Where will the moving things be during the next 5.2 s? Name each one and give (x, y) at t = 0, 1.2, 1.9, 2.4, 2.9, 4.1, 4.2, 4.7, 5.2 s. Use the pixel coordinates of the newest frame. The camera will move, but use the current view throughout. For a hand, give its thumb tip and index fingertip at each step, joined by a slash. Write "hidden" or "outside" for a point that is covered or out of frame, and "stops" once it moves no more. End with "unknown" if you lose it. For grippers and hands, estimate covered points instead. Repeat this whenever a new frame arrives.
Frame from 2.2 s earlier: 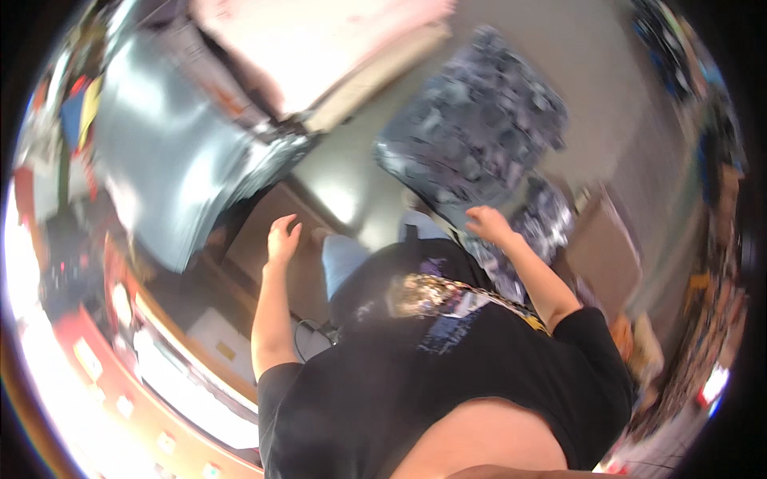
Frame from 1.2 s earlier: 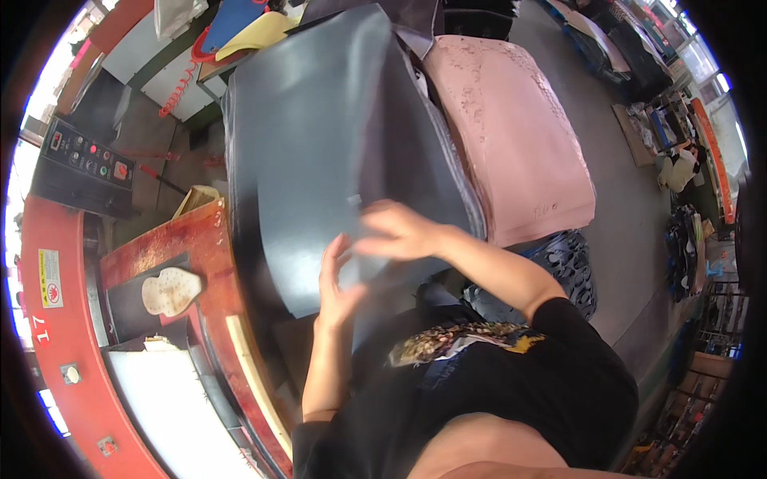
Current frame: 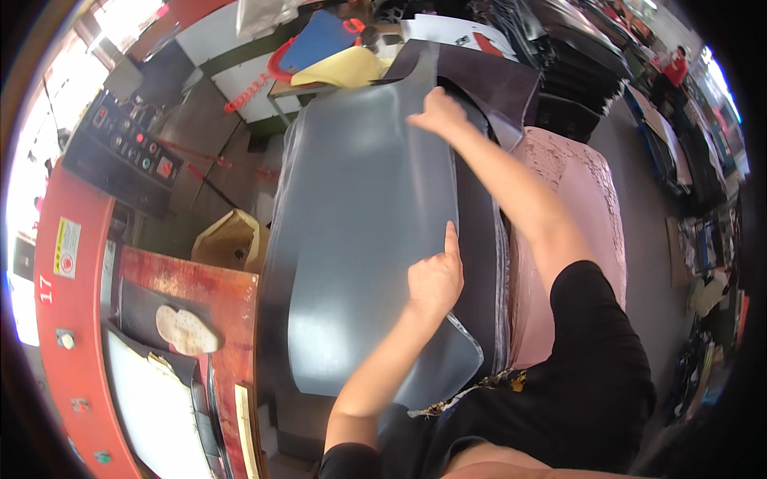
large grey sheet: (372, 234) (318, 254) (232, 386) (189, 437) (187, 443) (165, 415) stops
wooden cutting die: (187, 331) (187, 331) (187, 331) (187, 331) (187, 331) (187, 331) (187, 331) (185, 322) (129, 398)
left hand: (453, 257)/(446, 227) (222, 271)/(214, 258) outside outside outside (191, 471)/(166, 463) outside/(175, 473) outside outside
right hand: (409, 119)/(437, 100) (350, 308)/(362, 301) outside outside (153, 422)/(143, 403) (158, 393)/(142, 370) (160, 370)/(140, 345) (211, 346)/(181, 315) (131, 415)/(126, 385)

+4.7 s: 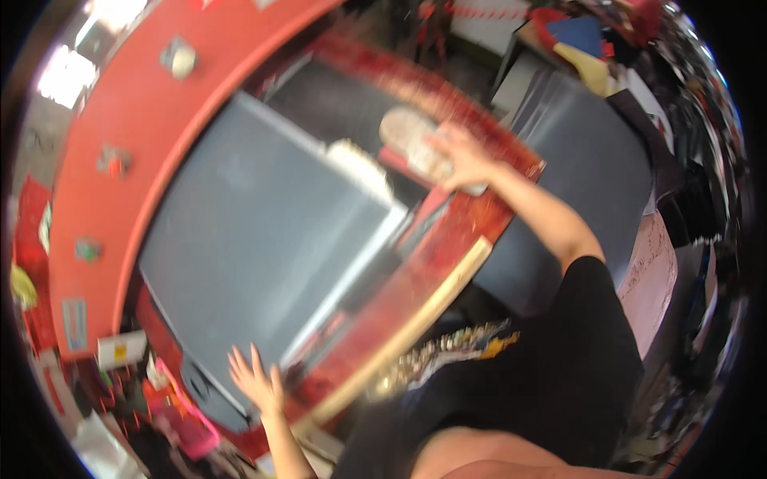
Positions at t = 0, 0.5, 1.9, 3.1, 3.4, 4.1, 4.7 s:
wooden cutting die: (429, 148) (335, 188) (196, 335) hidden hidden (155, 274) (192, 325)
red sliding press table: (348, 257) (348, 257) (348, 257) (267, 202) (262, 199) (315, 253) (315, 253)
left hand: (275, 366)/(251, 347) (276, 358)/(251, 338) (242, 362)/(211, 362) (153, 246)/(131, 246) (200, 250)/(195, 248) (180, 305)/(171, 299) (248, 346)/(192, 340)
right hand: (444, 187)/(425, 139) (344, 213)/(320, 168) (217, 357)/(193, 334) (207, 251)/(206, 235) (204, 248)/(206, 230) (185, 290)/(174, 268) (197, 341)/(182, 308)

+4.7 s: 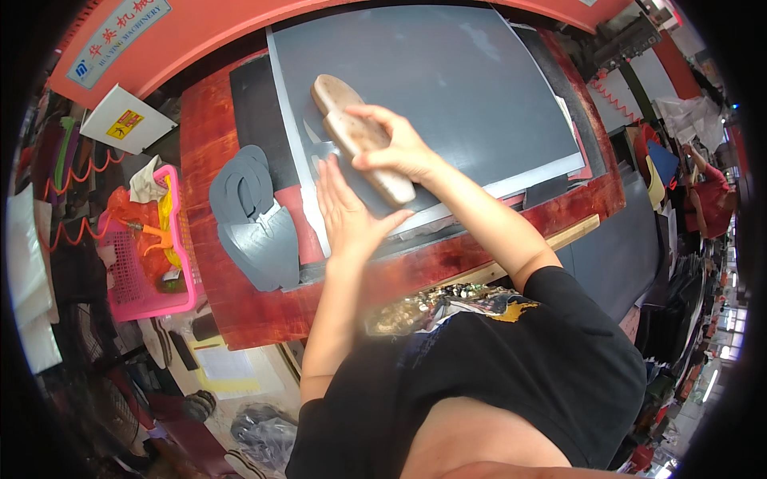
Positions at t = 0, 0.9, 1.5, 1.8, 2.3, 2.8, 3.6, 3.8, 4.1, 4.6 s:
large grey sheet: (431, 102) (473, 139) (442, 134) (439, 134) (437, 129) (493, 130) (545, 226) (582, 248) (610, 249) (616, 285)
wooden cutting die: (362, 139) (597, 176) stops
grey cut-out piece: hidden (361, 209) (115, 118) (105, 154) (264, 232) (277, 222) hidden hidden hidden hidden
left hand: (405, 211)/(331, 157) (368, 254)/(380, 219) (87, 107)/(102, 119) (107, 192)/(112, 175) (325, 297)/(286, 256) (297, 235)/(311, 228) (473, 64)/(463, 58) (569, 49)/(557, 38) unknown
right hand: (357, 163)/(349, 111) (589, 176)/(597, 159) (436, 196)/(429, 159) (441, 197)/(434, 159) (445, 201)/(441, 163) (482, 208)/(480, 195) (585, 377)/(580, 360) (608, 390)/(602, 380) (611, 386)/(615, 374) (574, 328)/(570, 326)

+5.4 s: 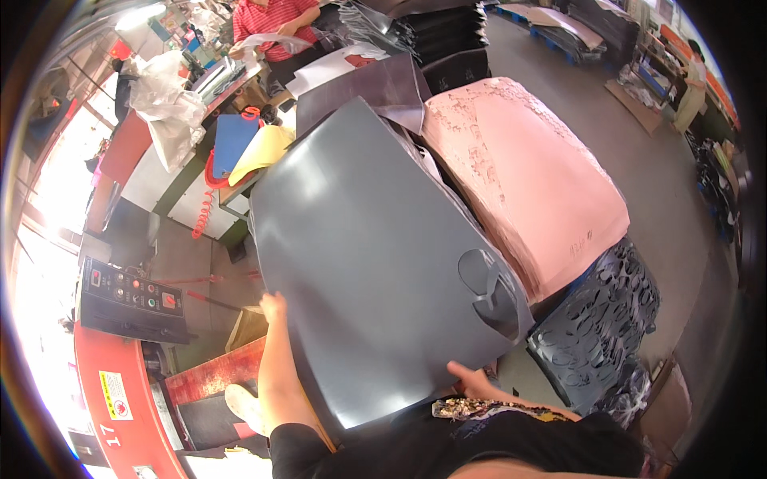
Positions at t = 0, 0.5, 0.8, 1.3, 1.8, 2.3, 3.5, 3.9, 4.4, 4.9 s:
large grey sheet: (372, 263) (370, 255) (376, 255) (371, 254) (368, 251) (369, 253) (368, 252) (365, 268) (387, 261) (423, 262)
bunch of grey sheets: (378, 263) (378, 263) (378, 263) (378, 263) (378, 263) (378, 263) (378, 263) (378, 263) (409, 286) (386, 273)
left hand: (276, 290)/(271, 295) (283, 301)/(283, 311) (274, 303)/(281, 311) (283, 299)/(281, 308) (314, 306)/(293, 302) (304, 222)/(290, 219) (400, 329)/(389, 315) (491, 349)/(484, 329) (372, 333)/(384, 319) (476, 348)/(453, 324)
right hand: (452, 364)/(455, 352) (475, 351)/(482, 342) (473, 354)/(478, 347) (465, 359)/(472, 346) (512, 338)/(505, 342) (518, 330)/(514, 332) (493, 315)/(494, 311) (470, 305)/(465, 306) (508, 304)/(510, 303) (460, 331)/(470, 321)

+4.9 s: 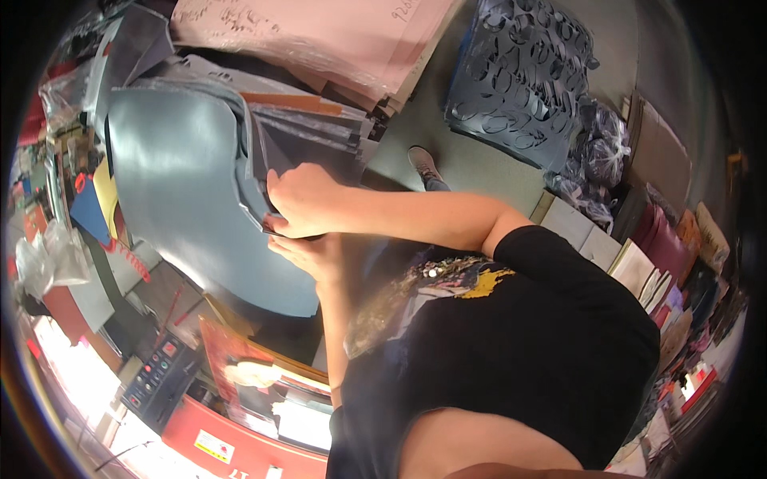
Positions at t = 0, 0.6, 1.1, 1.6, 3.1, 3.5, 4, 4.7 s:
large grey sheet: (192, 198) (182, 191) (159, 169) (153, 156) (170, 177) (210, 190) (217, 189) (217, 189)
bunch of grey sheets: (234, 186) (247, 190) (224, 196) (215, 193) (228, 188) (223, 178) stops
left hand: (327, 210)/(271, 215) (299, 203)/(284, 201) (248, 233)/(234, 226) (244, 236)/(227, 223) (259, 242)/(240, 229) (353, 194)/(327, 175) (364, 188)/(336, 164) (361, 194)/(339, 154)
right hand: (277, 221)/(289, 195) (353, 163)/(358, 151) (346, 179)/(349, 178) (329, 195)/(340, 198) (315, 180)/(333, 189) (370, 160)/(375, 157) (357, 151)/(349, 143) (351, 148)/(340, 135)

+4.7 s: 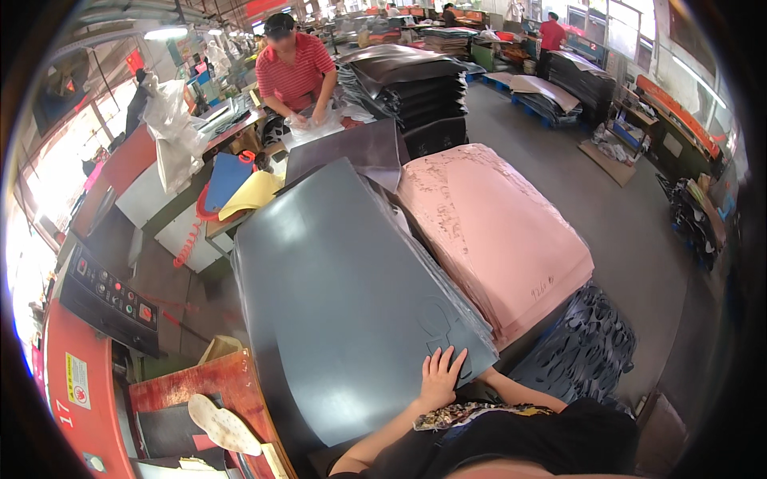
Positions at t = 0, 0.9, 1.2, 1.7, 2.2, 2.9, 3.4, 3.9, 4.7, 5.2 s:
left hand: (449, 386)/(465, 351) (449, 386)/(464, 352) (448, 386)/(464, 352) (450, 386)/(464, 352) (450, 386)/(465, 353) (450, 387)/(466, 354) (447, 388)/(464, 359) (441, 388)/(465, 362) (430, 451)/(421, 446) outside
right hand: (459, 356)/(456, 344) (460, 356)/(456, 346) (460, 356)/(456, 345) (461, 357)/(456, 345) (461, 356)/(456, 345) (460, 357)/(454, 347) (452, 362)/(450, 352) (467, 364)/(466, 366) (387, 408)/(385, 409) (268, 462)/(247, 437)

